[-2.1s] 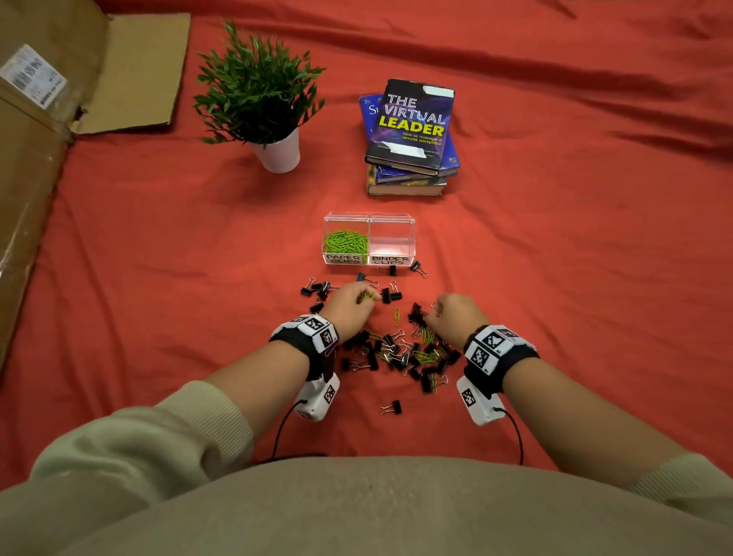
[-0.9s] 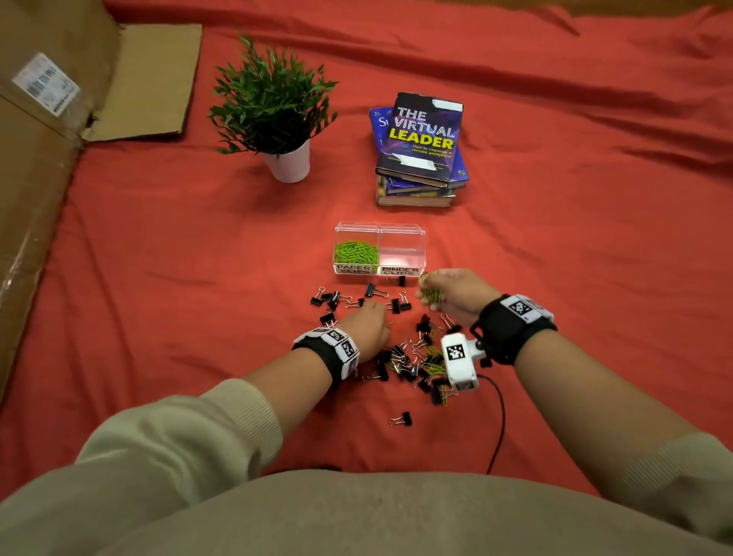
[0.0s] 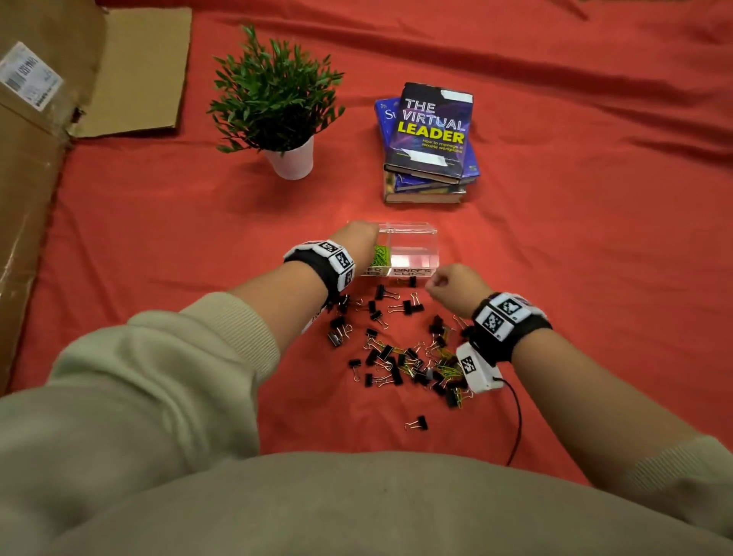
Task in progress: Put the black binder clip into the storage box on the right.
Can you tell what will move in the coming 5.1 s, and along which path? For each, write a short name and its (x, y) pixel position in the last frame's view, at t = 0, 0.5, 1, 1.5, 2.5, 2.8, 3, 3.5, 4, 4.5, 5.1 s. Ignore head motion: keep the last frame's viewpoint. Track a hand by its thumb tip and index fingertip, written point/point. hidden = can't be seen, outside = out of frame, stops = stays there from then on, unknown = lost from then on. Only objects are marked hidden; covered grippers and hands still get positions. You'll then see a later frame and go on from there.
left hand: (363, 242)/(371, 243) (384, 319)/(387, 313) (372, 357)/(369, 345) (385, 347)/(394, 342) (394, 349)/(392, 343) (392, 337)/(389, 334) (389, 330)/(393, 328) (396, 329)/(391, 320) (404, 368)/(413, 353) (394, 340)/(395, 331) (394, 359)/(401, 348)
right hand: (431, 283)/(432, 293) (430, 315)/(432, 305) (458, 323)/(454, 312) (442, 340)/(443, 333) (437, 352)/(443, 344) (432, 339)/(433, 346) (440, 325)/(439, 331) (429, 347)/(440, 353) (453, 329)/(451, 338) (453, 356)/(451, 352) (449, 320)/(446, 330)

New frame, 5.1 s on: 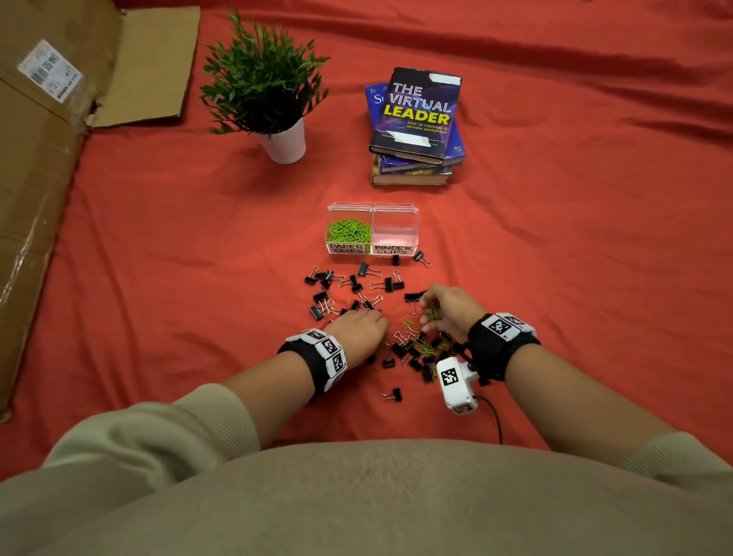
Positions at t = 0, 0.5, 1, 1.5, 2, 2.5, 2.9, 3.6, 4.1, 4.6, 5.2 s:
bunch of green paper clips: (434, 312) (426, 322) (418, 332) hidden hidden hidden hidden (417, 307) (467, 340) hidden hidden
left hand: (371, 332)/(380, 323) (364, 316)/(361, 315) (356, 301)/(371, 311) (373, 332)/(371, 324) (369, 330)/(368, 319) (373, 321)/(370, 319) (374, 313)/(381, 322) (384, 339)/(380, 328) (399, 315)/(411, 319) (415, 346)/(421, 337) (413, 332)/(411, 326)
right hand: (424, 294)/(420, 303) (406, 320)/(413, 322) (406, 318)/(402, 327) (395, 345)/(406, 344) (415, 303)/(412, 314) (398, 324)/(408, 315) (432, 343)/(433, 343) (415, 313)/(415, 317) (452, 322)/(448, 332) (442, 341)/(448, 333) (451, 341)/(455, 342)

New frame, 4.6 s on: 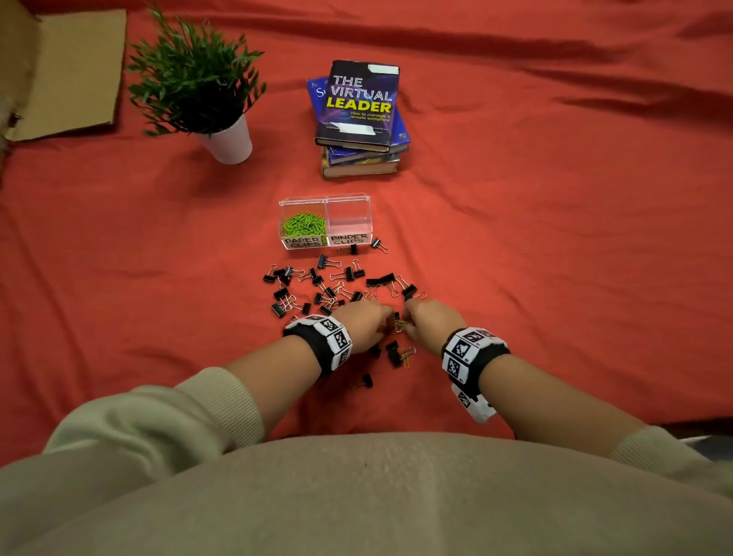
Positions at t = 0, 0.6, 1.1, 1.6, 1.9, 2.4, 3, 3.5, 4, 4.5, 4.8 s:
bunch of green paper clips: hidden hidden (430, 348) hidden hidden hidden hidden hidden hidden hidden (300, 219)
left hand: (381, 331)/(386, 321) (377, 317)/(374, 312) (362, 297)/(375, 303) (371, 323)/(377, 316) (372, 322)/(374, 318) (358, 305)/(356, 306) (366, 317)/(367, 312) (371, 323)/(365, 318) (317, 243)/(319, 245) (304, 225)/(313, 218) (268, 234)/(273, 233)
right hand: (406, 323)/(411, 315) (414, 321)/(418, 321) (406, 341)/(416, 348) (419, 322)/(402, 323) (400, 341)/(413, 347) (394, 329)/(399, 333) (389, 326)/(399, 332) (403, 328)/(401, 327) (390, 334)/(394, 336) (335, 217)/(338, 224) (309, 215)/(303, 216)

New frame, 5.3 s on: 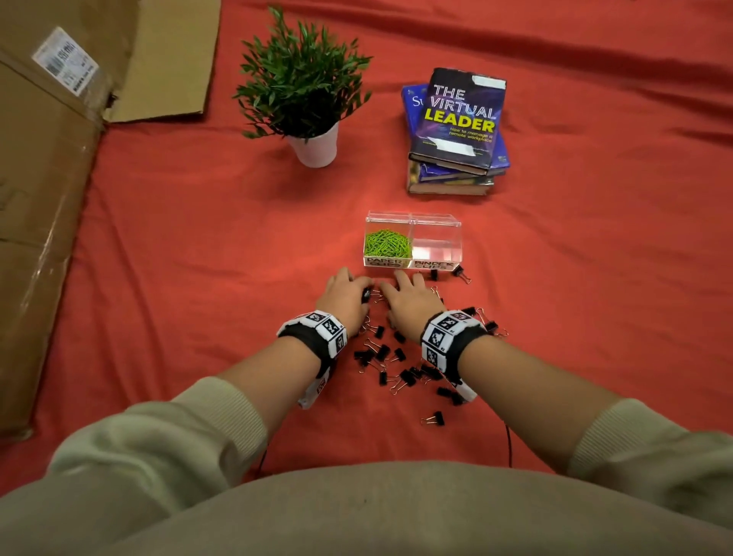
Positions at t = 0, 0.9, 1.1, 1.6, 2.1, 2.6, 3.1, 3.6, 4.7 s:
black binder clip: (366, 296) (371, 300) (388, 294) (436, 225) hidden hidden hidden hidden hidden
bunch of black binder clips: hidden hidden hidden hidden (453, 316) (458, 324) (451, 245) hidden hidden
black binder clip: hidden hidden hidden hidden hidden hidden hidden (442, 340) (448, 316)
left hand: (367, 305)/(373, 280) (364, 307)/(379, 292) (386, 300)/(400, 285) (429, 234)/(444, 218) (441, 321)/(448, 292) (417, 319)/(420, 310) (413, 317)/(413, 306) (410, 326)/(413, 316) (396, 329)/(403, 319)
right hand: (397, 313)/(384, 283) (431, 248)/(434, 243) (441, 233)/(442, 226) (461, 284)/(463, 283) (446, 333)/(457, 302) (450, 332)/(454, 324) (447, 235)/(449, 228) (440, 263)/(431, 263) (442, 330)/(445, 319)

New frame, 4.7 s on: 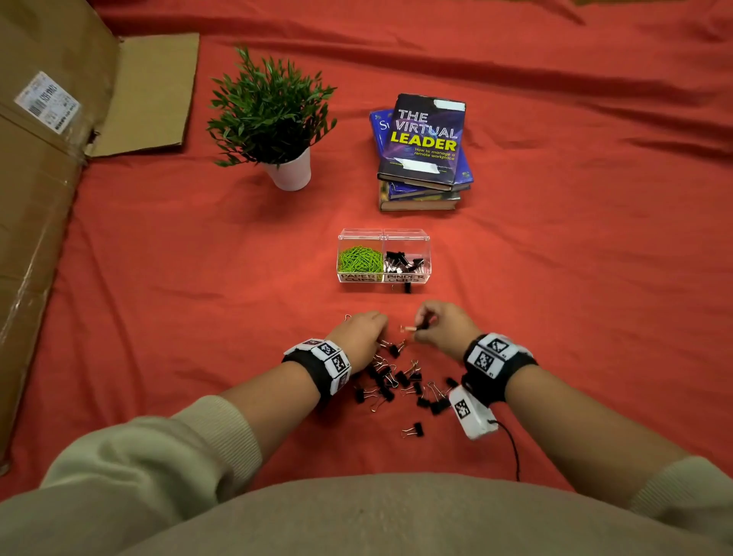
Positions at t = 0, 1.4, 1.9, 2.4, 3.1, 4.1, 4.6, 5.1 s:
black binder clip: hidden hidden (400, 378) (406, 322) hidden hidden hidden hidden
bunch of black binder clips: (475, 362) (475, 362) (475, 362) (475, 362) (475, 362) (433, 269) (402, 257) hidden
left hand: (372, 343)/(379, 332) (397, 344)/(393, 332) (373, 353)/(380, 336) (363, 361)/(361, 349) (369, 352)/(372, 342) (398, 256)/(405, 251) (386, 348)/(388, 339) (381, 381)/(389, 361)
right hand: (415, 341)/(418, 329) (420, 345)/(415, 332) (407, 385)/(398, 368) (401, 330)/(401, 320) (462, 333)/(456, 315) (433, 285)/(435, 275) (405, 259)/(407, 248) (415, 396)/(408, 364)

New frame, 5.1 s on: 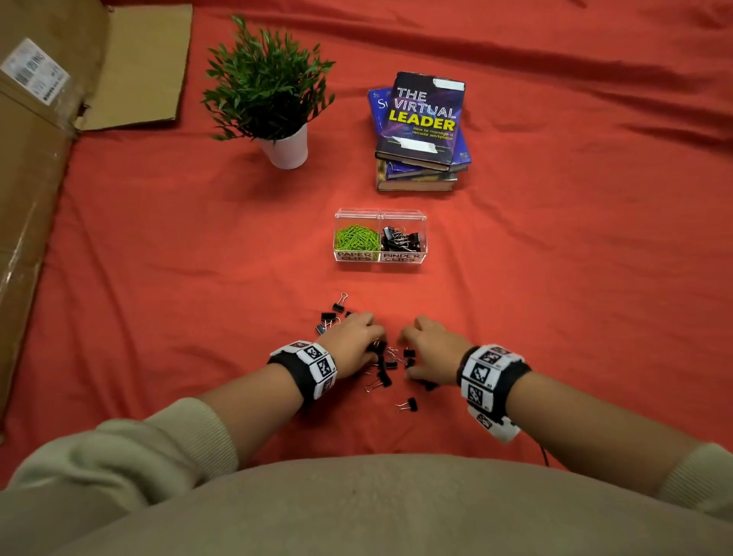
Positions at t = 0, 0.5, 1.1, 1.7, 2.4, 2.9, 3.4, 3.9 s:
black binder clip: hidden (369, 341) (360, 322) (394, 229) hidden hidden hidden hidden
left hand: (376, 357)/(384, 338) (374, 350)/(372, 337) (366, 327)/(366, 319) (393, 231)/(398, 227) (369, 347)/(369, 336) (336, 311)/(342, 305) (342, 309)/(337, 293) (336, 310)/(338, 298)
right hand: (409, 372)/(403, 341) (410, 359)/(401, 346) (410, 253)/(409, 254) (407, 308)/(397, 296) (386, 373)/(380, 359) (386, 365)/(378, 362) (405, 267)/(406, 261) (388, 314)/(383, 310)

